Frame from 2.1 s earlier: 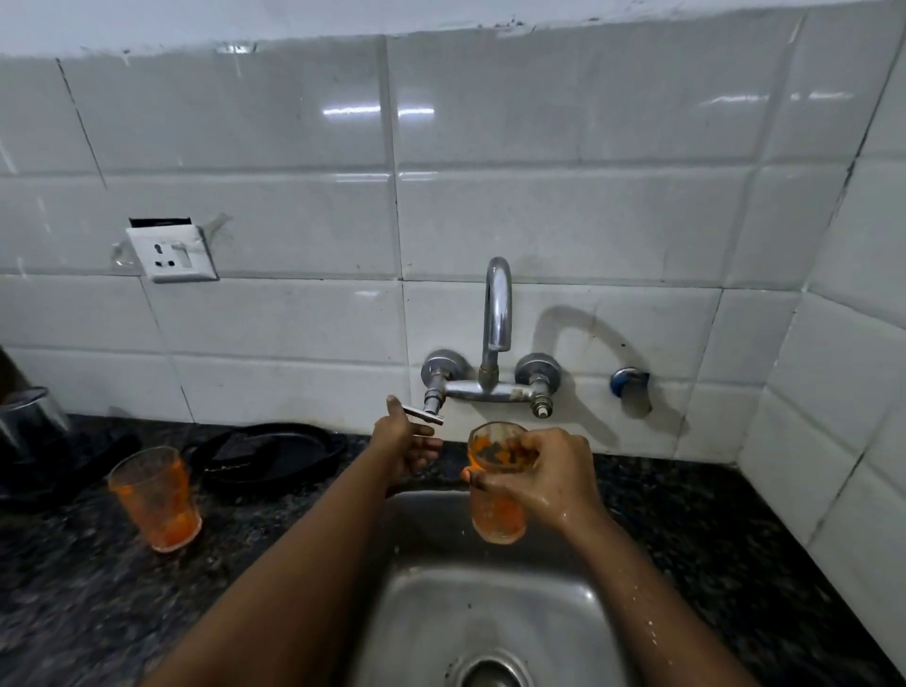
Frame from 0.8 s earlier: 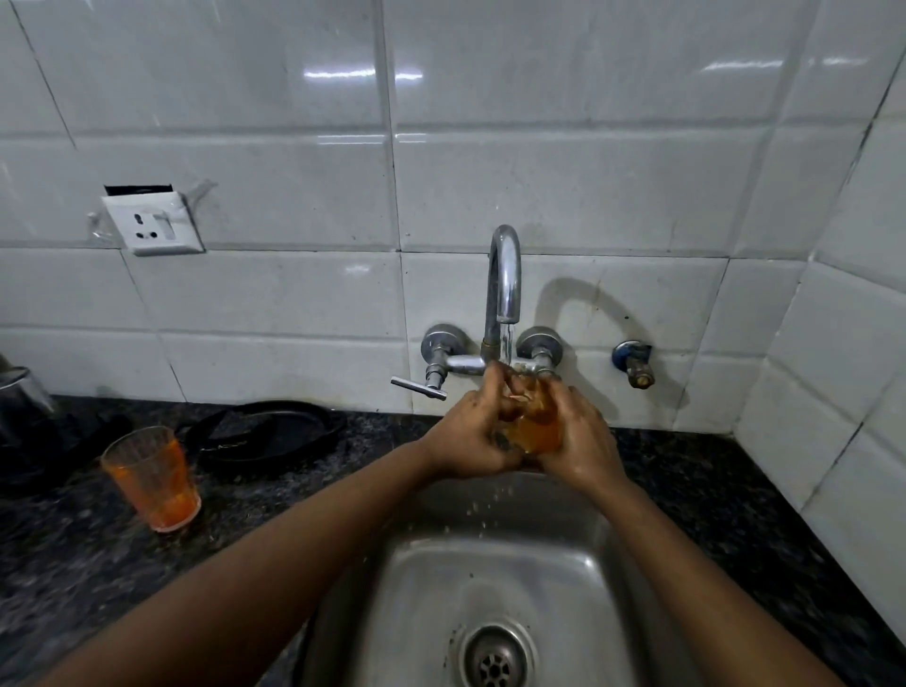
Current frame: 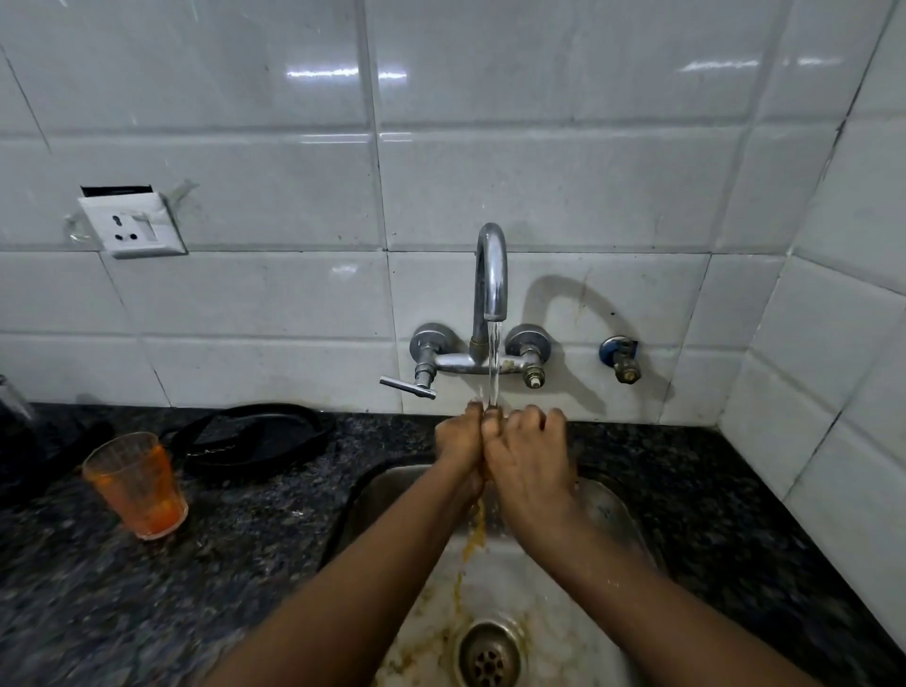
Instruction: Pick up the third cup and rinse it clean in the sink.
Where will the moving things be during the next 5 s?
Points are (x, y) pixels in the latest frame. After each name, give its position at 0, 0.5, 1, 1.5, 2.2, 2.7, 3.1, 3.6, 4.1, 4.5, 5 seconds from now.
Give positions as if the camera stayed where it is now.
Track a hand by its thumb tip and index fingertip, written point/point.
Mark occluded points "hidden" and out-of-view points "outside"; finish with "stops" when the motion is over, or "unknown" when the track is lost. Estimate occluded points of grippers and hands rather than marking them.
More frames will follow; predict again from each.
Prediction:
short clear glass cup: (488, 450) (496, 464) (495, 445) (501, 440) (489, 433) (517, 410) (509, 415) (503, 436) (504, 449) (505, 454) (496, 427)
left hand: (490, 405)/(503, 421) (509, 397)/(501, 417) (497, 385)/(507, 419) (487, 368)/(486, 404) (443, 398)/(495, 415) (499, 409)/(518, 394) (486, 443)/(508, 418) (506, 373)/(496, 397) (498, 383)/(499, 400) (517, 377)/(506, 394) (484, 355)/(495, 376)
right hand: (496, 461)/(493, 401) (493, 487)/(510, 423) (519, 489)/(528, 417) (489, 487)/(495, 450) (503, 443)/(505, 394) (513, 433)/(525, 382) (509, 436)/(510, 369) (506, 512)/(523, 406) (505, 488)/(523, 424) (499, 476)/(526, 431) (485, 471)/(517, 421)

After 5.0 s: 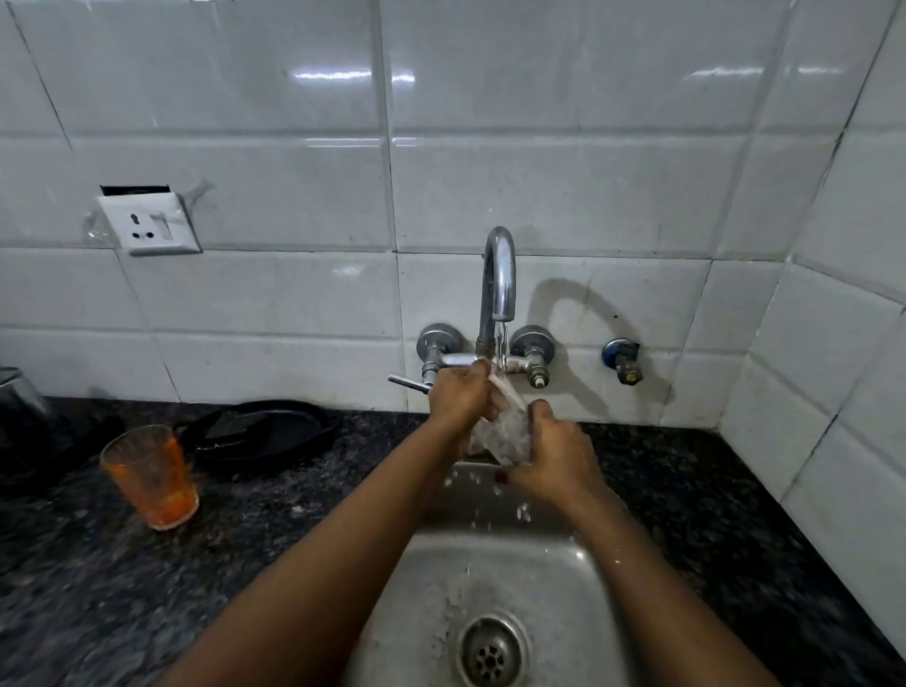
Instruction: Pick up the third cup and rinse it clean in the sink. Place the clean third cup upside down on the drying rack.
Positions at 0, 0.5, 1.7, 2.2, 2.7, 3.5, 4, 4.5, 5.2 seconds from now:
short clear glass cup: (503, 424) (518, 419) (515, 441) (510, 421) (483, 424) (474, 463) (336, 466) outside (59, 409)
chrome faucet lever handle: (412, 384) (412, 384) (412, 384) (414, 383) (415, 386) (430, 374) stops
left hand: (491, 354)/(502, 374) (479, 447)/(537, 433) (512, 355)/(500, 397) (446, 361)/(443, 383) (450, 390)/(419, 396) (479, 483)/(485, 498) (313, 528)/(306, 540) outside outside
right hand: (491, 465)/(523, 418) (518, 451)/(520, 389) (484, 468)/(489, 451) (486, 463)/(504, 400) (495, 457)/(490, 402) (462, 478)/(457, 416) (283, 510)/(302, 416) outside (45, 414)/(24, 373)

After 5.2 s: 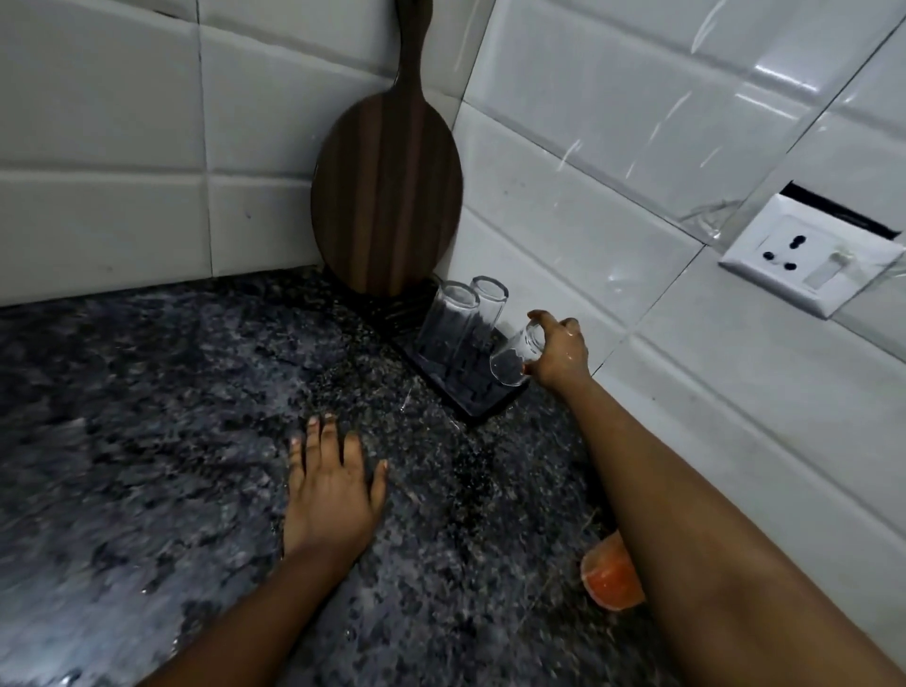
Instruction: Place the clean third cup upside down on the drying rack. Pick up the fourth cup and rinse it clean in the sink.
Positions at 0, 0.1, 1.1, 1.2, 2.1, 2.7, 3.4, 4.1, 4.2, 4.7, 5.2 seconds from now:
tall clear ribbed cup: (614, 572) (614, 572) (643, 558) (646, 563) outside outside outside outside outside outside outside
left hand: (384, 466)/(349, 441) (383, 468)/(349, 442) (388, 476)/(379, 473) (417, 508)/(406, 487) outside outside outside outside outside outside outside
right hand: (529, 367)/(533, 313) (526, 362)/(534, 302) (640, 588)/(654, 569) (638, 578)/(655, 585) outside outside outside outside outside outside outside

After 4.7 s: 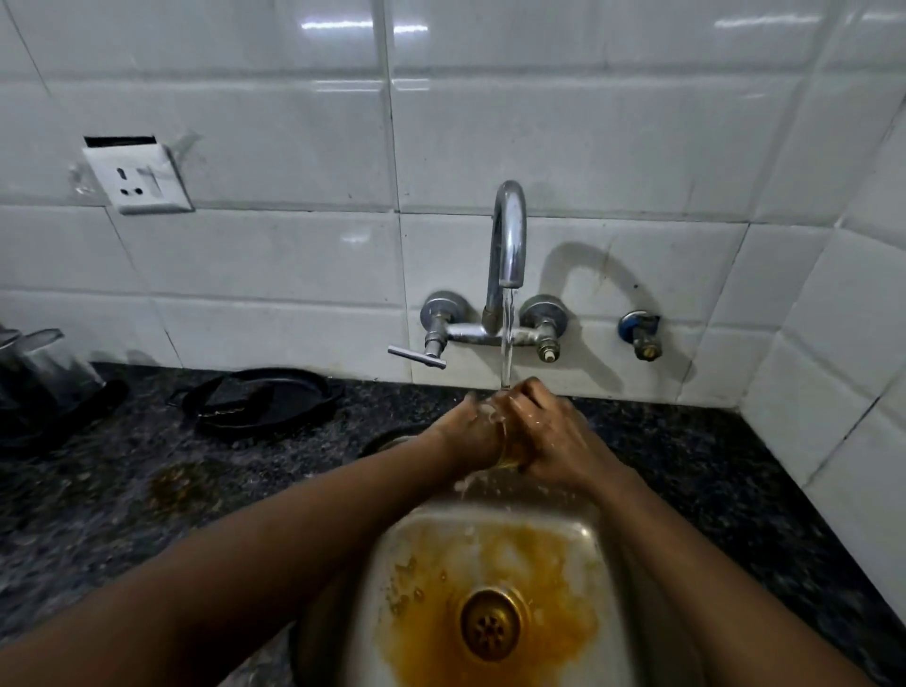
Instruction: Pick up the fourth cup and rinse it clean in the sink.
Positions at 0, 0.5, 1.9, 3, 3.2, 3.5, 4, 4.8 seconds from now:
tall clear ribbed cup: (510, 432) (517, 441) (499, 457) (516, 445) (517, 427) (514, 422) (502, 427) (531, 414)
left hand: (496, 444)/(509, 415) (489, 413)/(510, 425) (512, 391)/(510, 412) (494, 385)/(507, 419) (520, 495)/(538, 450) (485, 436)/(512, 422) (513, 449)/(515, 443) (536, 370)/(538, 392)
right hand: (510, 467)/(495, 388) (518, 484)/(515, 408) (491, 495)/(514, 427) (514, 499)/(532, 446) (517, 453)/(525, 400) (522, 445)/(519, 381) (512, 452)/(502, 377) (515, 460)/(543, 404)

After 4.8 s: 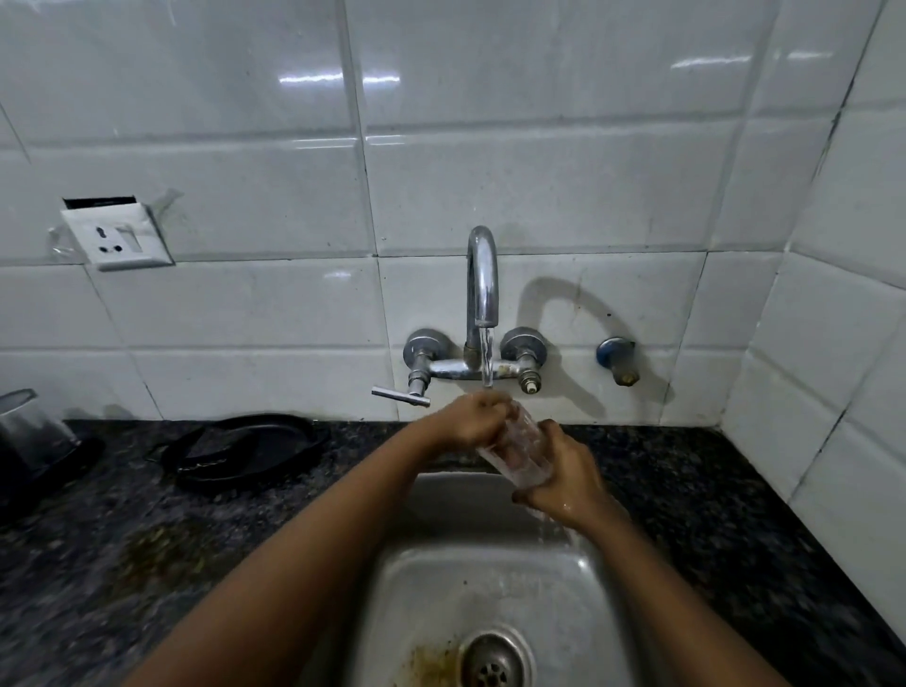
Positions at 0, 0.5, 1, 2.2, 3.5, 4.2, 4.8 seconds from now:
tall clear ribbed cup: (517, 448) (497, 448) (493, 493) (505, 482) (407, 624) (416, 580) outside
left hand: (518, 405)/(522, 426) (495, 389)/(485, 416) (507, 422)/(496, 449) (440, 389)/(430, 416) (433, 673)/(403, 655) (380, 625)/(358, 557) outside
right hand: (504, 496)/(528, 436) (484, 510)/(509, 442) (493, 547)/(516, 468) (479, 525)/(505, 452) (486, 568)/(499, 568) (403, 647)/(421, 554) outside

